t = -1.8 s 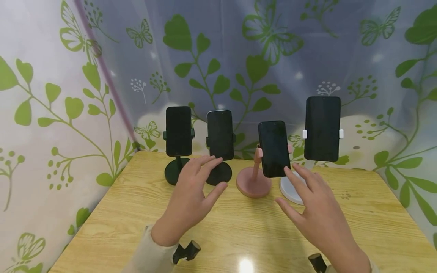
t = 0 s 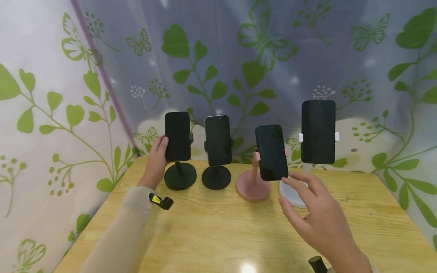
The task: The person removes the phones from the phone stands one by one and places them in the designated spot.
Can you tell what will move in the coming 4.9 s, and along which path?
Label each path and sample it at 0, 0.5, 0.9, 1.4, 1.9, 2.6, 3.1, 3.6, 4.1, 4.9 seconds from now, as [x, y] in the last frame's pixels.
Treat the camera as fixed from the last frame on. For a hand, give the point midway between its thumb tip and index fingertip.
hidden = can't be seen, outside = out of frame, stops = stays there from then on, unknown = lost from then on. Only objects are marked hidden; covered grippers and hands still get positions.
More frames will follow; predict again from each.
dark green phone stand: [180, 171] [182, 171] [183, 174] [162, 197] [177, 225] [256, 253] [255, 246] [249, 248] [245, 241] [242, 242]
black smartphone: [178, 136] [178, 137] [172, 139] [137, 151] [152, 173] [267, 200] [274, 202] [271, 203] [270, 207] [269, 211]
left hand: [171, 135] [172, 137] [166, 141] [131, 155] [140, 174] [244, 191] [254, 194] [253, 195] [254, 193] [252, 208]
right hand: [279, 187] [279, 187] [283, 186] [289, 184] [292, 182] [294, 182] [289, 193] [288, 197] [286, 204] [268, 211]

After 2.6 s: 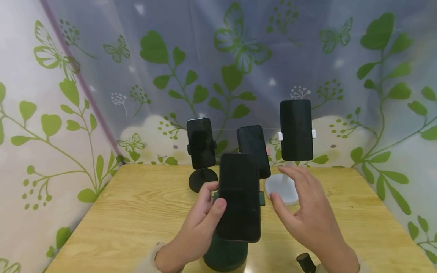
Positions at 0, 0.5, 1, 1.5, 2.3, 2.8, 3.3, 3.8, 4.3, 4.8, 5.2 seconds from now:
dark green phone stand: [225, 249] [229, 244] [224, 247] [223, 240] [221, 242] [220, 242] [221, 241] [222, 240] [224, 236] [222, 239] [219, 240]
black smartphone: [239, 197] [249, 201] [248, 202] [249, 206] [249, 211] [250, 212] [250, 209] [250, 209] [252, 203] [251, 204] [249, 207]
left hand: [224, 191] [235, 194] [234, 195] [235, 193] [234, 208] stops
right hand: [273, 179] [269, 191] [268, 195] [266, 201] [250, 209] [250, 213] [248, 207] [250, 205] [255, 195] [269, 167] [245, 159]

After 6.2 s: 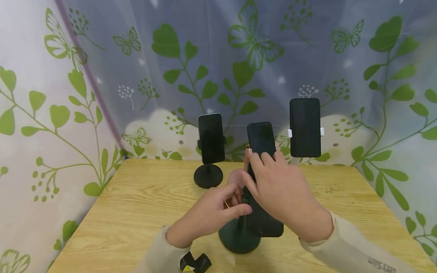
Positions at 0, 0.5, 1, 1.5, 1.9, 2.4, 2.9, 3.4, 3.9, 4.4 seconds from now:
right hand: [245, 163] [243, 164] [245, 167] [244, 166] [244, 165] [244, 164] [246, 164] [247, 169] [246, 167] [252, 175]

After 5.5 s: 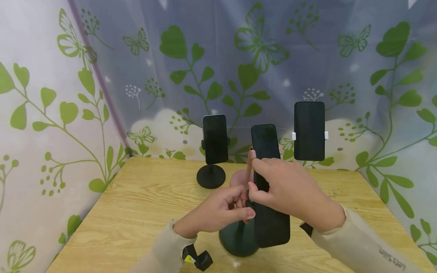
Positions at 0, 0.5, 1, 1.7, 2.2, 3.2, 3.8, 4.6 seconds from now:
black smartphone: [271, 209] [271, 210] [271, 213] [269, 214] [269, 217] [290, 232] [325, 228] [327, 231]
right hand: [255, 180] [256, 180] [256, 182] [256, 186] [253, 189] [285, 209] [327, 204] [316, 207]

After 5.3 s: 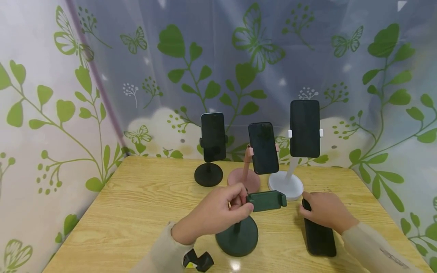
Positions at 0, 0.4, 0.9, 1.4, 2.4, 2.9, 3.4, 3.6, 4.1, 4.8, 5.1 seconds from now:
dark green phone stand: [237, 229] [237, 228] [237, 227] [236, 227] [237, 223] [238, 218] [241, 218] [241, 218] [242, 220] [251, 215] [235, 205]
black smartphone: [318, 229] [318, 230] [319, 231] [318, 231] [318, 222] [318, 212] stops
left hand: [247, 203] [247, 203] [247, 203] [248, 203] [245, 203] [244, 203] [246, 203] [246, 202] [249, 206] [236, 197] [216, 188]
right hand: [300, 203] [298, 205] [294, 207] [293, 208] [270, 178] [273, 181] [278, 178] [274, 178] [268, 175] [276, 169] [281, 167]

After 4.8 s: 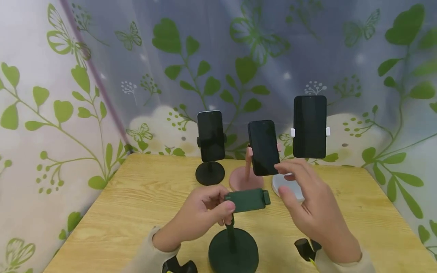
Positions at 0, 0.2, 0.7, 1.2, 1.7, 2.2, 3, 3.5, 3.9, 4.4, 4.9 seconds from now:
dark green phone stand: [231, 236] [213, 224] [171, 184] [166, 169] [165, 170] [163, 165] stops
black phone stand: [210, 169] [210, 169] [210, 169] [210, 169] [210, 169] [210, 169] [210, 169] [210, 169] [210, 169] [212, 171] [212, 179]
silver-edged smartphone: [211, 136] [211, 136] [211, 136] [211, 136] [211, 136] [211, 136] [211, 136] [211, 136] [211, 136] [212, 136] [205, 146]
left hand: [231, 203] [211, 192] [170, 157] [159, 139] [161, 139] [177, 138] [232, 182] [217, 161] [194, 142] [205, 144] [199, 147]
right hand: [274, 174] [279, 172] [313, 167] [300, 167] [288, 170] [281, 172] [267, 174] [265, 176] stops

